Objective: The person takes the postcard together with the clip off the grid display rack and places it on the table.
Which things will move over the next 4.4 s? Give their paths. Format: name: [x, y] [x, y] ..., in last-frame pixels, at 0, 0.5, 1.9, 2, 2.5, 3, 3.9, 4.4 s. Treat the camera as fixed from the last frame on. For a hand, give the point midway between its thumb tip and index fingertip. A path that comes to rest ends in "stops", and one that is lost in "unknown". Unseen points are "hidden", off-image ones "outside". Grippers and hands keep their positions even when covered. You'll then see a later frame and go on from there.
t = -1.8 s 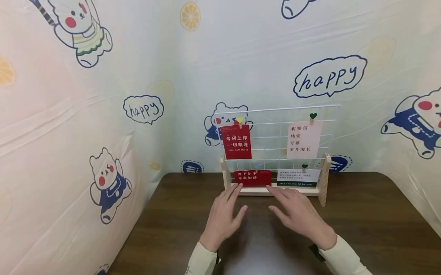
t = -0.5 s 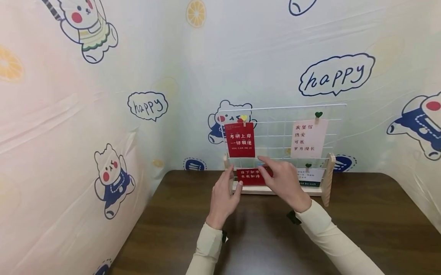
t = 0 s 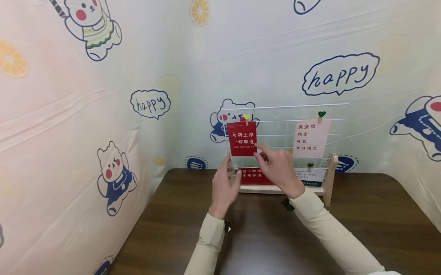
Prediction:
red portrait postcard with white text: [243, 139] [243, 139] [243, 139] [244, 139] [242, 140] [242, 141] [243, 150] [235, 158]
yellow heart clip: [247, 118] [247, 118] [247, 117] [247, 117] [246, 118] [245, 118] [264, 136] [262, 156]
left hand: [229, 163] [228, 158] [227, 152] [228, 153] [226, 155] [226, 154] [225, 163] [218, 172]
right hand: [248, 150] [246, 137] [240, 115] [240, 115] [240, 115] [240, 114] [257, 135] [256, 155]

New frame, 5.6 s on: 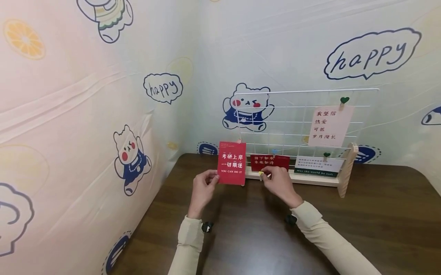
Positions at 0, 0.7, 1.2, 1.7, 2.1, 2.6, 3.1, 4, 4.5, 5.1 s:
red portrait postcard with white text: [232, 163] [224, 167] [218, 173] [214, 181] [213, 189] [213, 194] [212, 197] [208, 199] stops
yellow heart clip: [261, 174] [255, 180] [254, 183] [254, 184] [253, 184] [251, 182] stops
left hand: [214, 175] [206, 179] [198, 185] [196, 192] [194, 199] [193, 204] [192, 207] [188, 211] stops
right hand: [255, 174] [251, 181] [249, 184] [249, 185] [248, 184] [245, 180] [243, 181] [244, 181] [245, 181] [249, 175]

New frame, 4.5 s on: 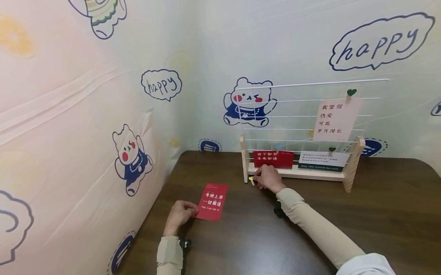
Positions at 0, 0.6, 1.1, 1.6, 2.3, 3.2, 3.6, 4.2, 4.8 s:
left hand: [190, 211] [189, 211] [193, 200] [209, 191] [221, 183] [238, 170] [245, 164] [256, 159] [270, 152]
right hand: [248, 178] [252, 172] [251, 171] [252, 169] [260, 160] [271, 147] [278, 141] [288, 131] [300, 118]

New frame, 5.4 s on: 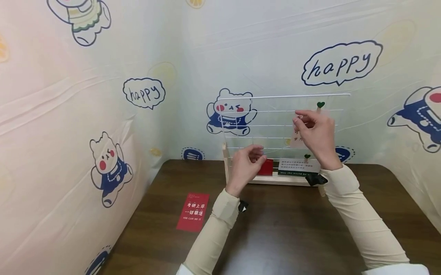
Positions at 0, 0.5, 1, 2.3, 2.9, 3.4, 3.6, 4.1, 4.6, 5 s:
left hand: [259, 153] [267, 147] [274, 144] [287, 135] [290, 133] [289, 132] [289, 132] [288, 132] [288, 131] [286, 134]
right hand: [289, 114] [297, 107] [303, 103] [313, 101] stops

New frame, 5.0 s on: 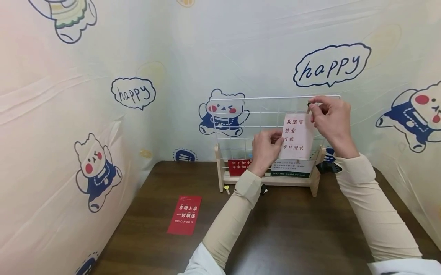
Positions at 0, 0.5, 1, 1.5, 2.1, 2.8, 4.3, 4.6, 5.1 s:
pale pink postcard with red text: [296, 137] [290, 145] [277, 152] [267, 158] [253, 168] [242, 180] [224, 205] [223, 208] [219, 214]
green heart clip: [310, 105] [307, 113] [306, 122] [296, 137] [280, 152] [266, 167] [252, 185] [249, 187] [243, 189]
left hand: [278, 135] [271, 143] [258, 150] [248, 156] [235, 166] [224, 177] [206, 202] [205, 206] [202, 211]
right hand: [303, 103] [302, 111] [300, 120] [290, 135] [273, 151] [260, 163] [247, 184] [244, 186] [237, 187]

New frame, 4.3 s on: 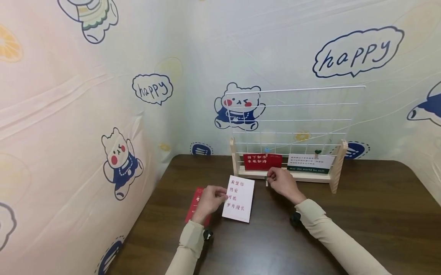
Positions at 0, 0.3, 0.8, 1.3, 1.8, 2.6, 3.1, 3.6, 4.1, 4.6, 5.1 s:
pale pink postcard with red text: [238, 199] [238, 202] [234, 207] stops
green heart clip: [267, 180] [265, 182] [258, 184] [254, 184] [250, 183] stops
left hand: [222, 195] [221, 199] [217, 204] [216, 206] [214, 204] [214, 203] [213, 203] [213, 203] [215, 197] [224, 184] [233, 171]
right hand: [262, 178] [259, 180] [253, 182] [248, 181] [244, 181] [245, 182] [247, 182] [251, 182] [252, 182] [253, 179] [254, 171]

